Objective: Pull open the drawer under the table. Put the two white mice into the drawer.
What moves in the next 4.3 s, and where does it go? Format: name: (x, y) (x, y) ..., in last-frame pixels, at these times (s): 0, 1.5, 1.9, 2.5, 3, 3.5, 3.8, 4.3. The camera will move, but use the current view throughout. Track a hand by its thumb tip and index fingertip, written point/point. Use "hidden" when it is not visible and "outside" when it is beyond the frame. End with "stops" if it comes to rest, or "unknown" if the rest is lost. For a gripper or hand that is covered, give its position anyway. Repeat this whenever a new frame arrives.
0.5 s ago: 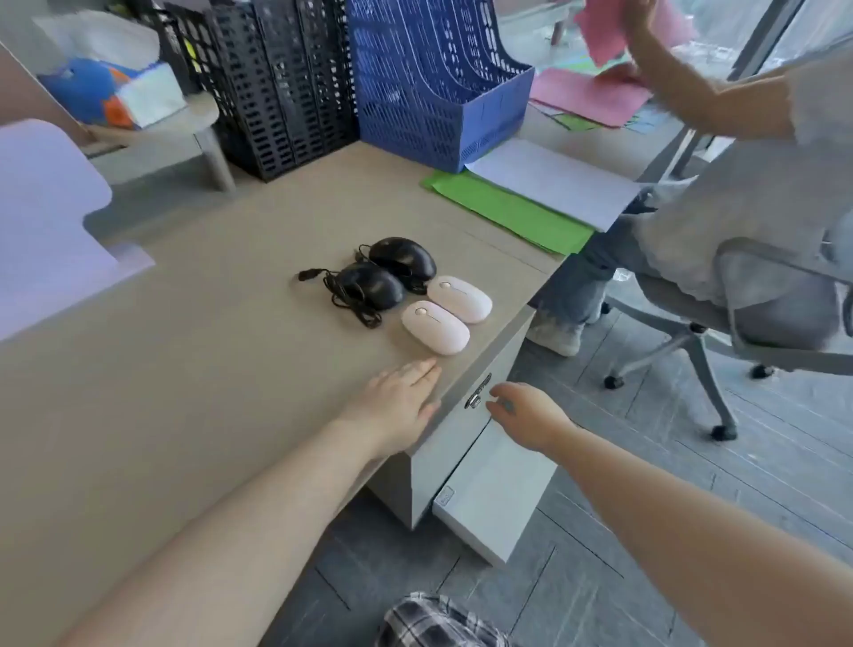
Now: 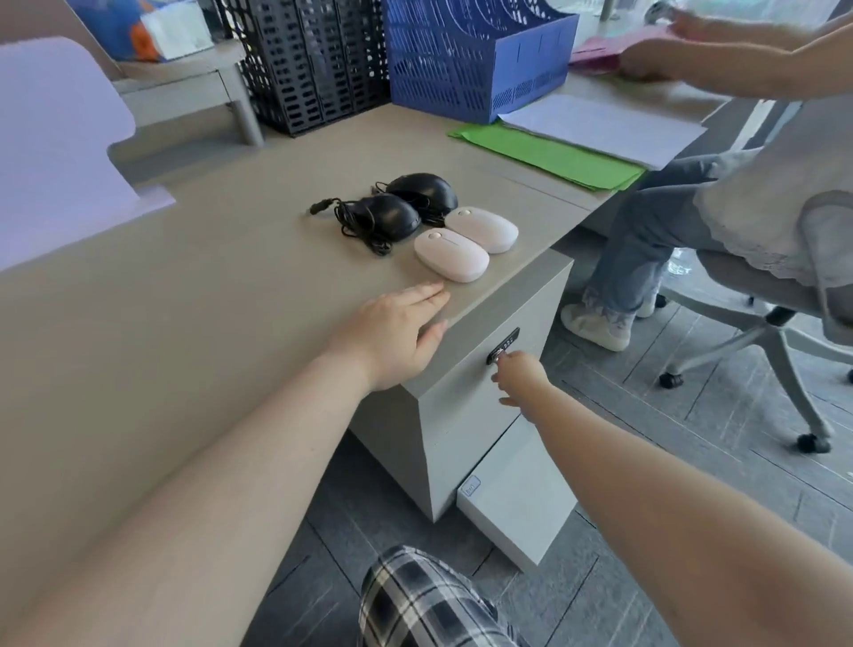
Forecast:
light wooden drawer: (496, 354) (567, 423) (576, 445) stops
white wireless mouse: (450, 255) (450, 255) (450, 255) (450, 255) (456, 252) (551, 305) (547, 376) (523, 414)
white wireless mouse: (481, 229) (481, 229) (481, 229) (481, 229) (478, 225) (582, 290) (576, 346) (535, 373)
left hand: (442, 321)/(446, 290) (459, 371)/(442, 311) (460, 347)/(444, 324) (472, 282)/(416, 249) (497, 264)/(425, 213) (585, 314)/(512, 251) (576, 392)/(517, 341) (546, 424)/(507, 359)
right hand: (500, 356)/(495, 363) (645, 458)/(656, 489) (631, 437)/(653, 479) (515, 238)/(525, 226) (471, 237)/(497, 200) (576, 289)/(599, 299) (571, 356)/(588, 339) (535, 384)/(548, 368)

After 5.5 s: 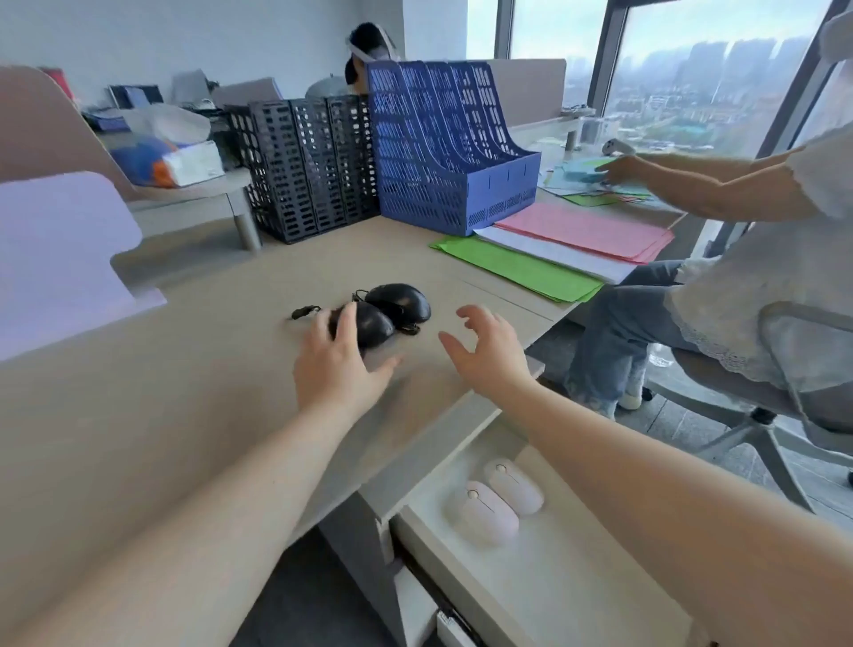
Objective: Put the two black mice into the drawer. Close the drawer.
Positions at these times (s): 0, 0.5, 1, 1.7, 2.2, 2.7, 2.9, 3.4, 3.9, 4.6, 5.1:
light wooden drawer: (553, 554) (553, 554) (553, 554) (553, 554) (553, 554) (553, 554) (553, 554) (553, 554) (547, 551) (487, 502) (472, 466)
black wired mouse: (361, 324) (359, 324) (393, 348) (593, 500) (581, 567) (560, 582) (561, 582) (581, 616) (581, 616) (581, 616) hidden
black wired mouse: (397, 304) (391, 297) (424, 320) (624, 468) (608, 537) (582, 539) (582, 540) (602, 563) (602, 563) (602, 563) hidden
left hand: (398, 353)/(349, 305) (387, 339)/(344, 301) (429, 366)/(383, 322) (638, 525)/(555, 449) (619, 590)/(550, 525) (564, 617)/(528, 543) (565, 615)/(525, 542) (569, 507)/(543, 477) (484, 441)/(459, 386) (459, 387)/(442, 355) (459, 370)/(450, 341)
right hand: (443, 330)/(456, 309) (387, 305)/(410, 284) (419, 326)/(436, 315) (601, 464)/(609, 468) (589, 537)/(601, 536) (579, 557)/(588, 528) (582, 560)/(588, 527) (683, 515)/(667, 506) (700, 530)/(698, 501) (585, 449)/(591, 441) (509, 443)/(493, 435)

